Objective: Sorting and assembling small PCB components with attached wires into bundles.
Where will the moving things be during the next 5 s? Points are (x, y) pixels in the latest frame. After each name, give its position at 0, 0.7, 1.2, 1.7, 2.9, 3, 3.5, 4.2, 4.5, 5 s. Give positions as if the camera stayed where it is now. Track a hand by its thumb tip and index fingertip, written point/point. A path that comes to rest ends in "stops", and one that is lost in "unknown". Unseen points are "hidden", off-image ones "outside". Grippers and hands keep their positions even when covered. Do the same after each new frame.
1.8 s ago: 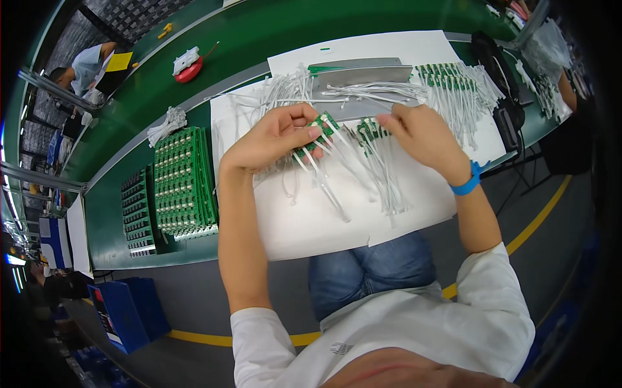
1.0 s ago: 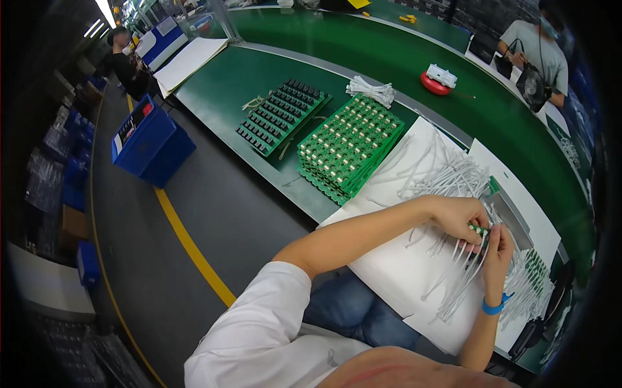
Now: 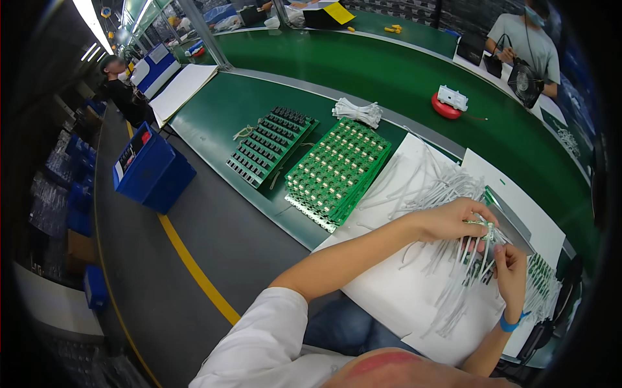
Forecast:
green PCB strip with white wires: (479, 236) (476, 236) (478, 239) (475, 249) (475, 243) (472, 232) (481, 235) (478, 251) (479, 252) (478, 224)
left hand: (486, 235)/(492, 233) (481, 242)/(490, 236) (485, 244)/(489, 242) (479, 255)/(473, 258) (484, 254)/(475, 258) (482, 242)/(476, 245) (477, 244)/(489, 236) (477, 259)/(473, 261) (481, 260)/(476, 264) (483, 231)/(479, 236)
right hand: (504, 243)/(499, 264) (488, 252)/(492, 255) (491, 245)/(491, 253) (487, 249)/(482, 269) (505, 246)/(494, 270) (499, 246)/(495, 269) (488, 259)/(495, 272) (488, 247)/(488, 267) (493, 246)/(487, 267) (482, 252)/(486, 268)

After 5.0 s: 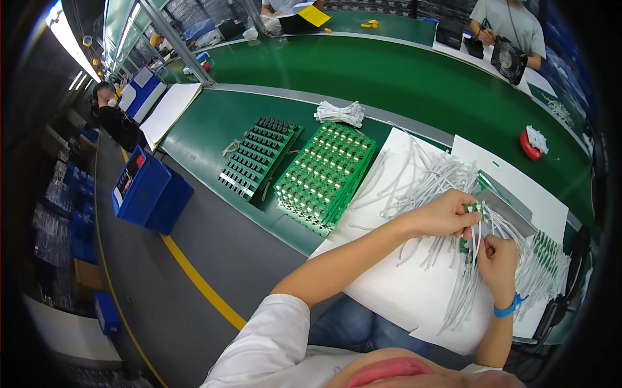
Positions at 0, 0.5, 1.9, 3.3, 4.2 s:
green PCB strip with white wires: (473, 211) (478, 232) (473, 246) hidden hidden
green PCB strip with white wires: (545, 254) (545, 254) (545, 254) (545, 253) (573, 242)
left hand: (479, 218)/(476, 224) (476, 238)/(474, 247) (474, 246)/(460, 255) (465, 237)/(453, 231) (475, 225)/(466, 222)
right hand: (482, 239)/(488, 254) (492, 231)/(492, 250) (509, 255)/(504, 281) (549, 252)/(563, 252) (586, 252)/(589, 249)

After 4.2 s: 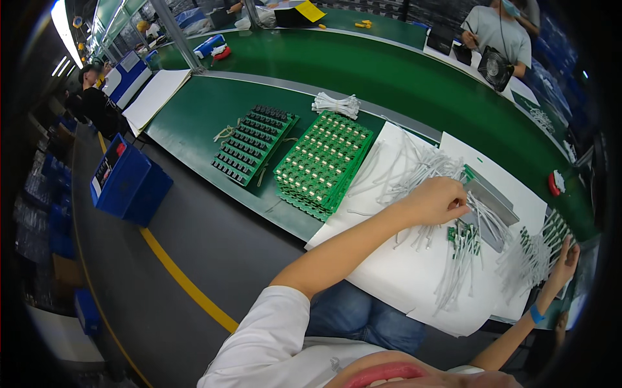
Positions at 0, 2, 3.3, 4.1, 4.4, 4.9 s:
green PCB strip with white wires: (554, 236) (563, 239) (464, 222) (457, 224) (459, 233) (461, 243)
left hand: (465, 212)/(456, 210) (471, 160)/(490, 181) (471, 232)/(465, 241) (465, 234)/(456, 243) (465, 246)/(455, 254) (460, 253)/(453, 260)
right hand: (567, 244)/(571, 242) (577, 247)/(581, 230) (481, 216)/(469, 238) (468, 219)/(469, 237) (471, 228)/(469, 248) (467, 241)/(457, 256)

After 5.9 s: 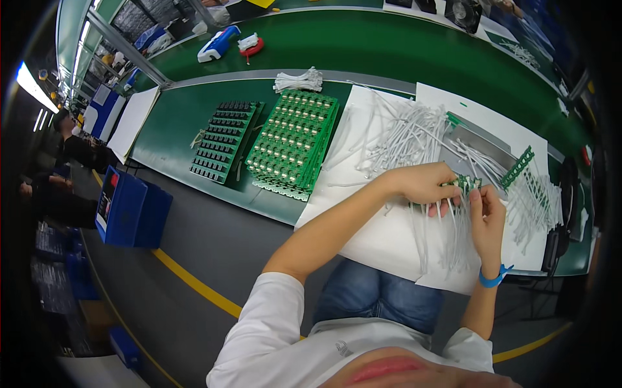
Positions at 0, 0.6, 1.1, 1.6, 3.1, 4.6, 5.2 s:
green PCB strip with white wires: (457, 187) (438, 182) (437, 178) (448, 172) (455, 169) (450, 170) (451, 190)
left hand: (460, 194)/(452, 206) (459, 178)/(454, 185) (440, 190)/(454, 174) (454, 177)/(469, 162) (463, 172)/(460, 183) (455, 178)/(458, 177) (454, 200)/(456, 196)
right hand: (474, 191)/(474, 204) (479, 193)/(480, 197) (484, 198)/(493, 193) (482, 206)/(487, 207) (482, 152)/(466, 185) (490, 174)/(488, 179) (463, 182)/(456, 199)

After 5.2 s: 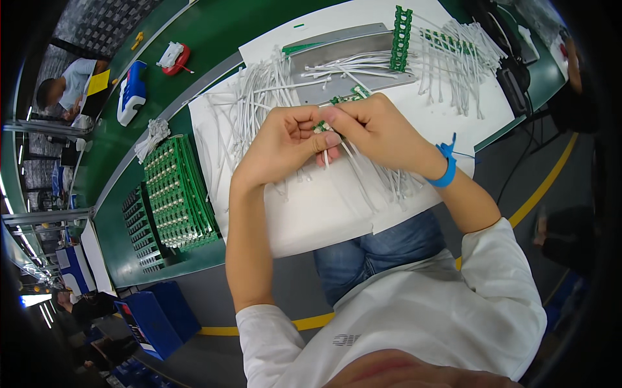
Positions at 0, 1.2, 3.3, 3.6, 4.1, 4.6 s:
green PCB strip with white wires: (325, 132) (345, 132) hidden hidden hidden hidden
green PCB strip with white wires: (402, 41) (402, 41) (331, 118) (338, 105) (327, 109) (322, 107)
left hand: (338, 138)/(341, 129) (343, 136)/(345, 137) (331, 101)/(340, 112) (334, 105)/(343, 112) (325, 99)/(336, 114) (325, 101)/(333, 112)
right hand: (326, 116)/(340, 134) (340, 106)/(347, 143) (340, 69)/(352, 87) (340, 69)/(353, 90) (336, 72)/(351, 93) (334, 71)/(351, 99)

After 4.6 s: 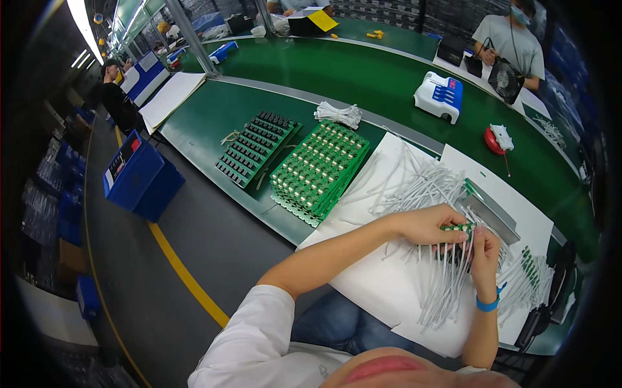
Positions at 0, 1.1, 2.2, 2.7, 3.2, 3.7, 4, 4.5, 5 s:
green PCB strip with white wires: (454, 236) (490, 229) (488, 222) (478, 215) (478, 222) (461, 231) (454, 234) (449, 241) (446, 240)
left hand: (467, 238)/(459, 246) (350, 112)/(415, 99) (397, 145)/(424, 128) (402, 145)/(399, 165) (401, 143)/(397, 160) (410, 150)/(402, 168) (457, 203)/(463, 220) (459, 243)/(454, 254) (462, 243)/(457, 254)
right hand: (480, 226)/(468, 248) (508, 213)/(498, 229) (504, 214)/(495, 232) (500, 214)/(491, 235) (503, 215)/(494, 237) (491, 221)/(482, 241) (490, 222)/(477, 245) (470, 233)/(462, 253) (471, 231)/(458, 250)

